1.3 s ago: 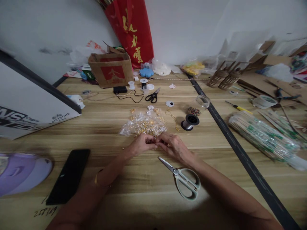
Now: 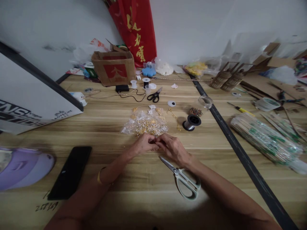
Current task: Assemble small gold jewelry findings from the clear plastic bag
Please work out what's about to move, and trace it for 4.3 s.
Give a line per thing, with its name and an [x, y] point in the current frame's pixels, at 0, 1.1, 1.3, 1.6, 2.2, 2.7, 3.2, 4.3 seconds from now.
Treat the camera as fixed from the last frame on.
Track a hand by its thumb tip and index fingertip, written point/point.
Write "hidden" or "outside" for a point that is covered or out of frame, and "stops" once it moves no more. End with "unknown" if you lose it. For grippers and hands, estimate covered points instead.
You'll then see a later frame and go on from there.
left hand: [159, 148]/[155, 148] [161, 147]/[160, 147] [162, 146]/[160, 145] [163, 146]/[160, 145] [163, 147]/[160, 146] [163, 146]/[161, 146] [163, 147]/[160, 146] [162, 145]/[158, 145]
right hand: [157, 144]/[157, 145] [158, 140]/[159, 141] [158, 139]/[160, 140] [158, 138]/[160, 140] [159, 138]/[160, 140] [158, 139]/[160, 140] [158, 139]/[160, 140] [159, 142]/[157, 140]

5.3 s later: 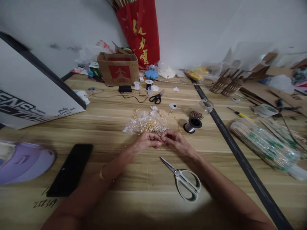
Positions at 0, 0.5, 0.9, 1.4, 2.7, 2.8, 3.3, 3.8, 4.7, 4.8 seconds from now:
left hand: [163, 145]/[162, 142] [161, 140]/[161, 139] [162, 141]/[160, 141] [163, 146]/[160, 146] [162, 141]/[160, 141] [162, 142]/[159, 141] [162, 141]/[160, 142] [162, 139]/[160, 141] [162, 143]/[160, 142] [162, 143]/[161, 143]

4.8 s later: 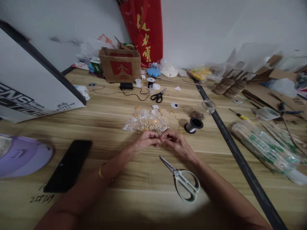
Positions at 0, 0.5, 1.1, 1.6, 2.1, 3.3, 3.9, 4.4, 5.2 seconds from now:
left hand: [163, 143]/[161, 143] [164, 145]/[162, 145] [165, 145]/[162, 145] [163, 141]/[161, 142] [163, 141]/[162, 142] [164, 143]/[162, 144] [162, 141]/[161, 142] [159, 139]/[158, 141] [157, 138]/[157, 136]
right hand: [162, 140]/[162, 142] [162, 140]/[162, 140] [161, 141]/[163, 141] [163, 139]/[162, 139] [162, 138]/[162, 141] [162, 142]/[161, 144] [163, 140]/[163, 141] [162, 139]/[162, 140] [181, 150]/[179, 152]

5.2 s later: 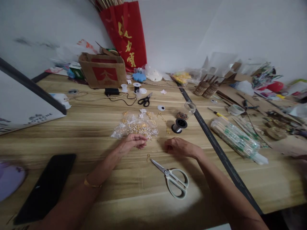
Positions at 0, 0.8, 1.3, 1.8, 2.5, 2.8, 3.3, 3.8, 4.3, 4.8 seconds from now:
right hand: [170, 150]/[168, 152] [160, 148]/[160, 151] [146, 142]/[146, 144] [149, 140]/[149, 144] [150, 140]/[149, 142] [150, 140]/[150, 142] [149, 140]/[150, 143] [150, 139]/[150, 142] stops

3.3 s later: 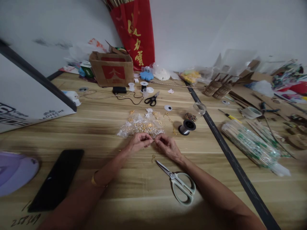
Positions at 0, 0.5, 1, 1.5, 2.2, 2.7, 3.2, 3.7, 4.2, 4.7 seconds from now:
small gold chain piece: [154, 140] [154, 140] [155, 139] [155, 140] [156, 140] [156, 141] [156, 143] [157, 147] stops
left hand: [155, 142]/[151, 142] [153, 142]/[152, 142] [154, 143]/[152, 141] [154, 143]/[153, 143] [156, 142]/[153, 143] [154, 142]/[153, 144] [155, 144]/[153, 146] [154, 146]/[154, 145] [154, 147]/[152, 146] [154, 150]/[152, 150]
right hand: [155, 141]/[156, 144] [156, 140]/[156, 142] [157, 138]/[157, 142] [157, 139]/[157, 142] [159, 137]/[158, 140] [159, 138]/[159, 142] [159, 139]/[160, 145] [162, 142]/[164, 146] stops

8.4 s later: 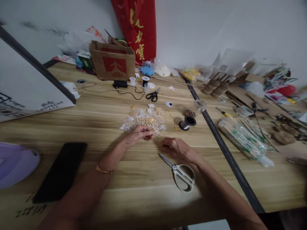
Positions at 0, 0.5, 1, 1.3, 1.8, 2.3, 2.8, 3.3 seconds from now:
small gold chain piece: [153, 136] [155, 142] [152, 142] [152, 142] [153, 143] [165, 146] [165, 143] [166, 141]
left hand: [154, 133]/[152, 136] [155, 144]/[155, 144] [150, 143]/[151, 146] [148, 144]/[148, 147] [150, 145]/[152, 146] [168, 150]/[166, 142] [164, 145]/[162, 145] [164, 143]/[161, 144]
right hand: [163, 148]/[163, 150] [168, 147]/[166, 148] [171, 148]/[169, 148] [170, 148]/[169, 148] [171, 145]/[169, 143] [168, 146]/[167, 144] [170, 141]/[169, 141] [171, 140]/[167, 139]

